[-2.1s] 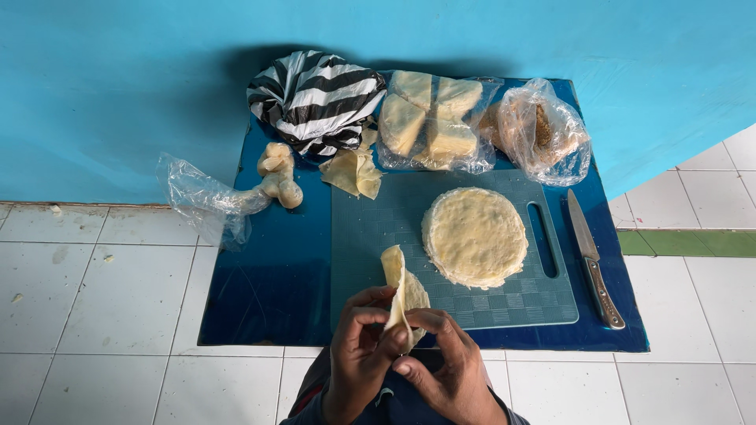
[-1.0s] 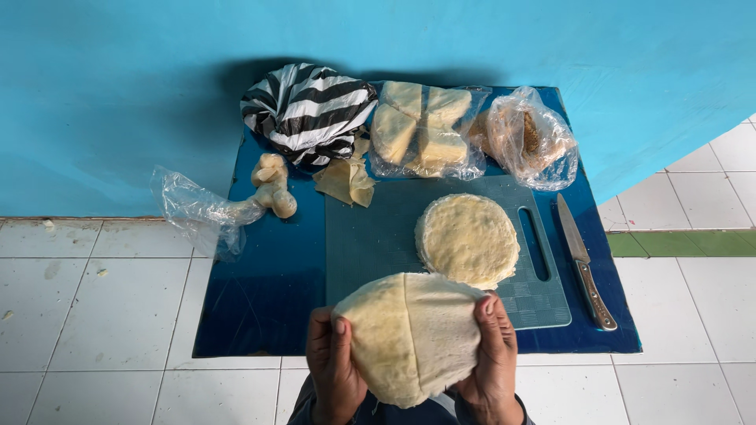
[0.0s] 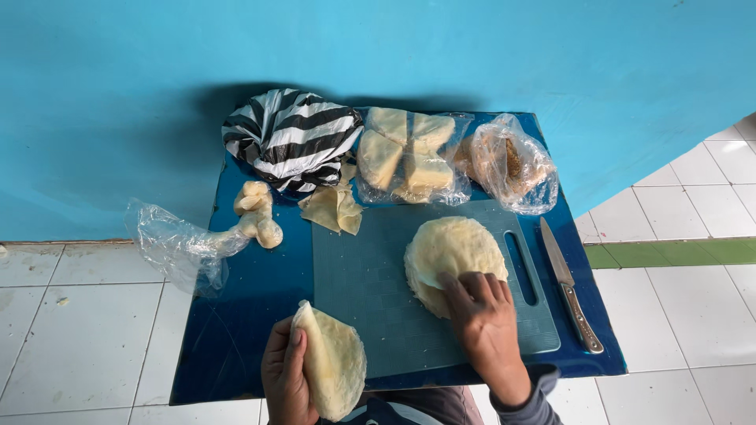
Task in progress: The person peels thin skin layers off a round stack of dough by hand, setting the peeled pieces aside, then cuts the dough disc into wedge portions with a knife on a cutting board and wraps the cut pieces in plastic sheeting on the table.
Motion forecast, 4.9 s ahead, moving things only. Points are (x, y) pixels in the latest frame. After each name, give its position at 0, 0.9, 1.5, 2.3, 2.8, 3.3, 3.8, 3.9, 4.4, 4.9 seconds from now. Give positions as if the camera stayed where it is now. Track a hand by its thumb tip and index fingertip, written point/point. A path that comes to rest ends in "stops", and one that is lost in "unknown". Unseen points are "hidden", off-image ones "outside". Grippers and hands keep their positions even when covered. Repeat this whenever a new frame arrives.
thin dough skin: (332, 360) (371, 328) (372, 346) (375, 364) (382, 366) (390, 379) (400, 387) (398, 387) (366, 354) (365, 343)
thin dough skin: hidden hidden hidden hidden hidden hidden hidden hidden (443, 358) (521, 351)
left hand: (294, 330)/(305, 320) (364, 355)/(362, 321) (380, 370)/(370, 335) (378, 371)/(368, 357) (392, 380)/(383, 368) (376, 373)/(367, 364) (398, 378)/(386, 360) (387, 371)/(383, 354) (318, 355)/(318, 343) (302, 338)/(303, 327)
right hand: (452, 294)/(445, 274) (387, 386)/(398, 350) (391, 387)/(402, 359) (412, 380)/(410, 377) (398, 378)/(408, 353) (416, 372)/(413, 371) (403, 376)/(413, 359) (411, 364)/(416, 358) (482, 345)/(478, 346) (577, 327)/(559, 322)

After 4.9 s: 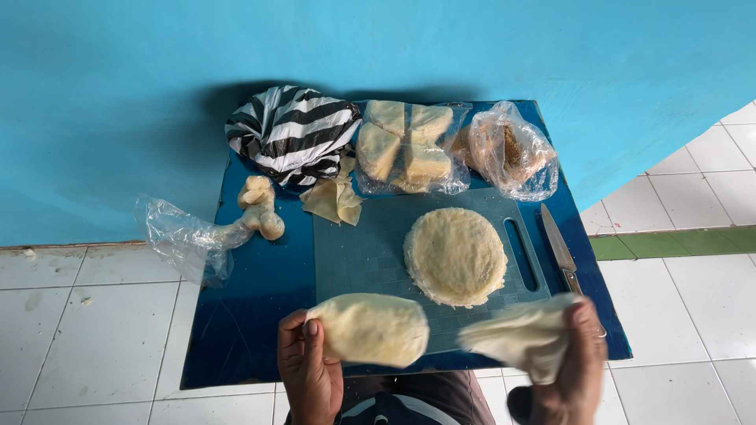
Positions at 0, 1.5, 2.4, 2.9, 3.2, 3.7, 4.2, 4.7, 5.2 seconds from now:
thin dough skin: (370, 331) (375, 322) (379, 321) (396, 347) (392, 360) (397, 367) (386, 362) (352, 356) (356, 359)
thin dough skin: (526, 335) (454, 254) (454, 254) (454, 254) (454, 254) (454, 254) (454, 254) (454, 254) hidden
thin dough skin: hidden hidden hidden hidden hidden (428, 361) (478, 353) (590, 255) (456, 249)
left hand: (308, 326)/(309, 316) (378, 342)/(378, 317) (389, 351)/(391, 332) (371, 349)/(355, 321) (381, 355)/(374, 327) (386, 358)/(383, 351) (342, 338)/(346, 335) (327, 337)/(328, 328) (334, 335)/(332, 327)
right hand: (581, 310)/(563, 306) (377, 373)/(392, 331) (414, 335)/(406, 326) (434, 333)/(436, 328) (408, 357)/(402, 344) (439, 332)/(432, 334) (531, 316)/(516, 308) (600, 242)/(594, 236) (447, 296)/(439, 270)

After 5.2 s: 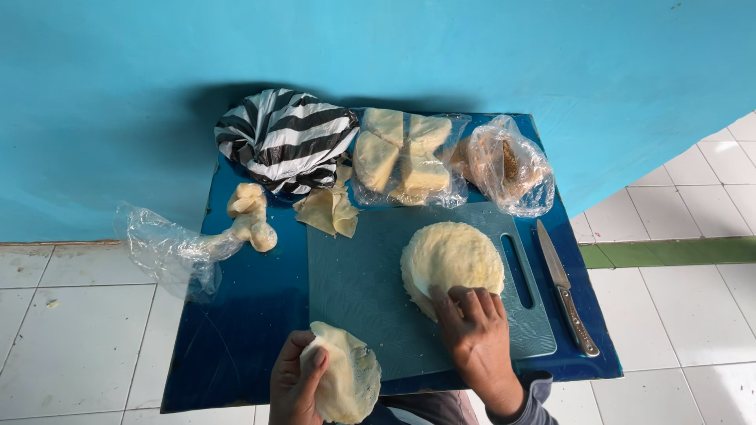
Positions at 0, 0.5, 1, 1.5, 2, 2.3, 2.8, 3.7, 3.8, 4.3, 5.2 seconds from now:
round stack of dough skins: (451, 267) (451, 267) (451, 267) (451, 267) (451, 267) (446, 283) (451, 286) (449, 291) (449, 291) (454, 287) (424, 289)
thin dough skin: (346, 373) (415, 339) (450, 272) (439, 263) (438, 271) hidden hidden hidden hidden hidden hidden
left hand: (324, 349)/(322, 339) (420, 324)/(417, 313) (442, 244)/(433, 234) (422, 230)/(415, 220) (416, 247)/(398, 229) (426, 266)/(399, 249) (434, 275)/(409, 259) (430, 280)/(408, 253) (430, 282)/(409, 249) (434, 295)/(437, 257) (412, 274)/(397, 230)
right hand: (441, 310)/(434, 284) (483, 368)/(445, 289) (466, 247)/(469, 223) (461, 233)/(463, 216) (460, 242)/(469, 220) (453, 254)/(463, 233) (456, 268)/(464, 244) (458, 277)/(461, 256) (457, 275)/(458, 253) (471, 284)/(478, 254) (496, 275)/(503, 250)

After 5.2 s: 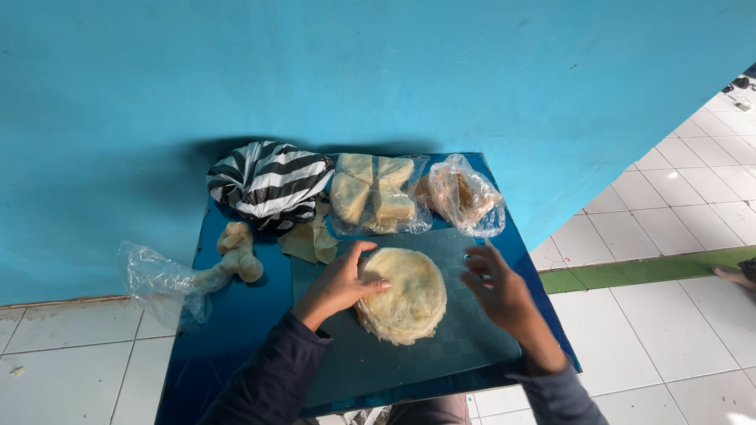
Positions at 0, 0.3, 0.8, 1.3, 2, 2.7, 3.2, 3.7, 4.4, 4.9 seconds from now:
wooden-handled knife: hidden (521, 297) (548, 310) (432, 328) (424, 340) (420, 307) (417, 296) (416, 295) (423, 308) (423, 313)
round stack of dough skins: (400, 295) (401, 297) (410, 310) stops
left hand: (390, 285)/(374, 247) (389, 295)/(373, 250) (381, 300)/(373, 254) (388, 313)/(373, 254) (385, 320)/(369, 259) (371, 324)/(409, 267) (372, 323)/(409, 269) (381, 330)/(414, 274) stops
right hand: (465, 279)/(470, 256) (530, 326)/(524, 309) (547, 326)/(545, 326) (438, 350)/(444, 324) (430, 372)/(439, 327) (426, 331)/(432, 303) (425, 321)/(431, 304) (425, 321)/(437, 302) (426, 331)/(445, 325) (435, 337)/(445, 328)

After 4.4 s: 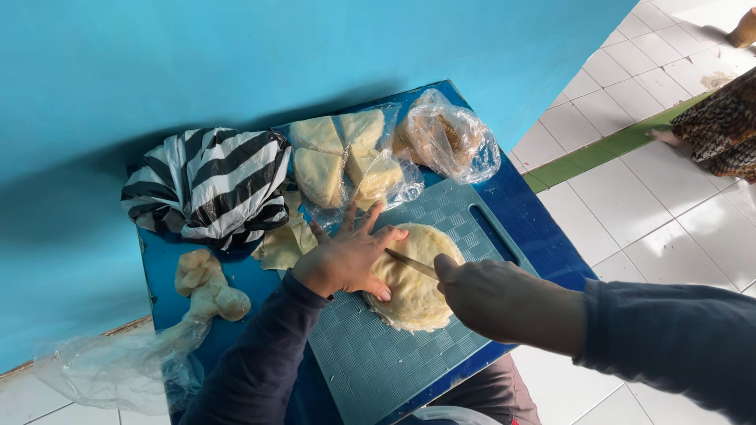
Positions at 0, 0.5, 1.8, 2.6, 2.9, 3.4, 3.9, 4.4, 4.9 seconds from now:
wooden-handled knife: (430, 272) (429, 276) (435, 287) (445, 299) (447, 303) (459, 317) (473, 328) (465, 326) (465, 329)
left hand: (388, 303)/(401, 234) (385, 301)/(400, 233) (390, 293)/(410, 234) (398, 314)/(426, 256) (398, 315)/(427, 256) (400, 323)/(426, 264) (404, 318)/(430, 257) (402, 320)/(427, 259) (395, 319)/(422, 261)
right hand: (440, 296)/(455, 282) (449, 298)/(454, 283) (465, 311)/(460, 294) (476, 332)/(479, 319) (471, 329)/(474, 321) (487, 350)/(486, 337) (500, 366)/(499, 348) (487, 360)/(492, 350) (487, 362)/(491, 351)

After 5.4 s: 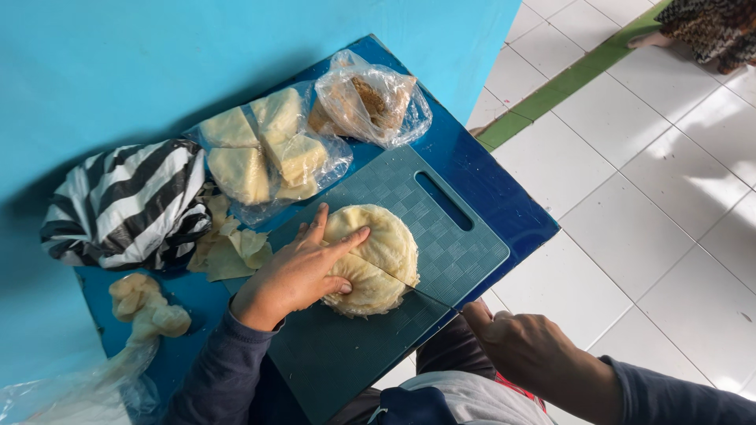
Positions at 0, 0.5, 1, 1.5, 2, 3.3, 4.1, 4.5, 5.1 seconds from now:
wooden-handled knife: (454, 309) (446, 289) (388, 263) (392, 267) (374, 259) (380, 253) (386, 265) (469, 307) (457, 305)
round stack of dough skins: (366, 260) (366, 260) (366, 260) (366, 260) (366, 260) (366, 260) (366, 260) (353, 251) (339, 258)
left hand: (352, 291)/(371, 225) (344, 287)/(363, 221) (343, 284)/(367, 219) (346, 287)/(370, 219) (350, 285)/(371, 219) (335, 280)/(312, 241) (337, 282)/(317, 249) (328, 264)/(291, 221) (305, 263)/(280, 244)
right hand: (486, 331)/(472, 304) (495, 330)/(475, 283) (401, 285)/(408, 265) (402, 287)/(409, 268) (393, 278)/(397, 258) (397, 272)/(402, 253) (420, 285)/(416, 264) (492, 328)/(487, 300) (481, 315)/(469, 296)

